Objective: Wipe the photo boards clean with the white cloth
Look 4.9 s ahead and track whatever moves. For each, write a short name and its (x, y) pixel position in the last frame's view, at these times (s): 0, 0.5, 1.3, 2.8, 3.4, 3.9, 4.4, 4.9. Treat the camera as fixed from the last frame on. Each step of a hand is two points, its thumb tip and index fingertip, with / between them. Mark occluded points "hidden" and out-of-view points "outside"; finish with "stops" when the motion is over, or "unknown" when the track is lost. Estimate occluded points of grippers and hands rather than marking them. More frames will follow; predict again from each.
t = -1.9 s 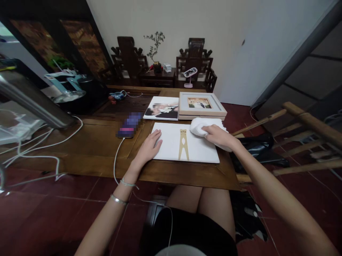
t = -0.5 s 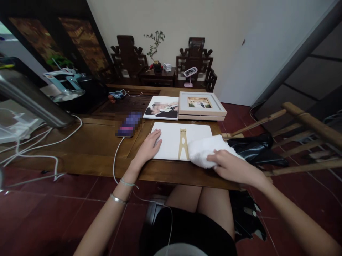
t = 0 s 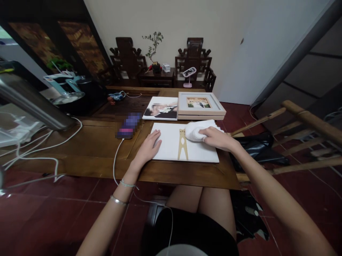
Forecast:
white cloth: (202, 131) (204, 131) (198, 128) (192, 136) (186, 141) (183, 131) (181, 154) (179, 126)
right hand: (207, 140)/(204, 142) (210, 141)/(206, 143) (194, 138)/(187, 137) (183, 152)/(176, 147) (178, 157)/(172, 154) (172, 147)/(168, 141) (171, 175)/(169, 172) (167, 138)/(165, 133)

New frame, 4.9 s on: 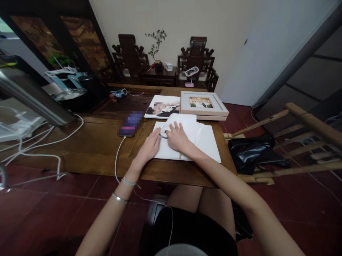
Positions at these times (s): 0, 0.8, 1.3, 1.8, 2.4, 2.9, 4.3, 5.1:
white cloth: (182, 126) (180, 133) (171, 120) (203, 125) (209, 146) (204, 124) (207, 133) (203, 134)
right hand: (169, 138)/(167, 132) (180, 145)/(175, 147) (162, 126)/(159, 125) (201, 132)/(196, 133) (208, 162)/(205, 163) (198, 129)/(198, 131) (201, 142)/(199, 142) (196, 140)/(197, 143)

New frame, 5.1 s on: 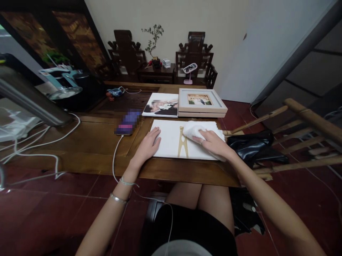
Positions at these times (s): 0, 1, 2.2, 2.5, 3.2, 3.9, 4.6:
white cloth: (201, 131) (191, 146) (184, 138) (180, 123) (182, 147) (174, 128) (181, 131)
left hand: (161, 138)/(163, 131) (161, 138)/(162, 131) (161, 137)/(162, 131) (160, 137)/(162, 129) (159, 137)/(163, 129) (154, 131)/(158, 125) (159, 134)/(162, 129)
right hand: (194, 137)/(195, 140) (185, 163)/(178, 161) (178, 154)/(170, 150) (171, 135)/(165, 132) (174, 166)/(167, 163) (164, 142)/(158, 139) (176, 142)/(174, 141)

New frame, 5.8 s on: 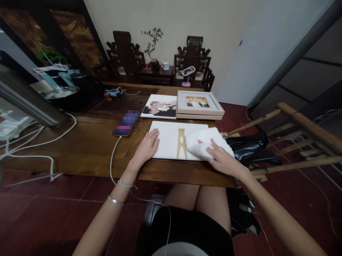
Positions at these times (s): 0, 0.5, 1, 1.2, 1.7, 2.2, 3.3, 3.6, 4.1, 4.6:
white cloth: (207, 142) (202, 133) (204, 134) (208, 150) (201, 133) (173, 136) (211, 135) (212, 135) (203, 142) (211, 152)
large dark wedding photo board with white back: (182, 141) (182, 141) (182, 141) (182, 141) (182, 141) (182, 141) (183, 142) (184, 139) (183, 146) (198, 108)
right hand: (206, 156)/(202, 158) (199, 141)/(199, 143) (198, 143)/(197, 145) (205, 164)/(204, 168) (193, 131)/(192, 135) (168, 155)/(163, 153) (205, 144)/(204, 146) (207, 145)/(203, 146) (195, 164)/(194, 166) (208, 117)/(209, 115)

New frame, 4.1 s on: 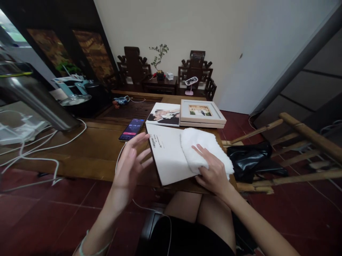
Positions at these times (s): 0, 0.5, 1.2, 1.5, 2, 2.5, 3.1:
white cloth: (204, 150) (212, 160) (219, 141) (213, 151) (203, 162) stops
large dark wedding photo board with white back: (184, 154) (200, 118) (168, 162) (152, 164) (149, 163) (149, 157) (145, 140)
small white wedding photo board: (164, 114) (164, 114) (164, 114) (164, 114) (164, 114) (164, 114) (159, 104)
left hand: (135, 144)/(144, 132) (159, 162)/(160, 153) (153, 193)/(153, 200) (138, 193)/(137, 193) (139, 191)/(135, 190) (139, 183)/(134, 181) (137, 155)/(135, 153)
right hand: (196, 171)/(196, 173) (209, 126)/(210, 124) (220, 138)/(223, 138) (207, 167)/(209, 170) (176, 126)/(171, 124) (167, 122)/(165, 119) (172, 108)/(167, 107)

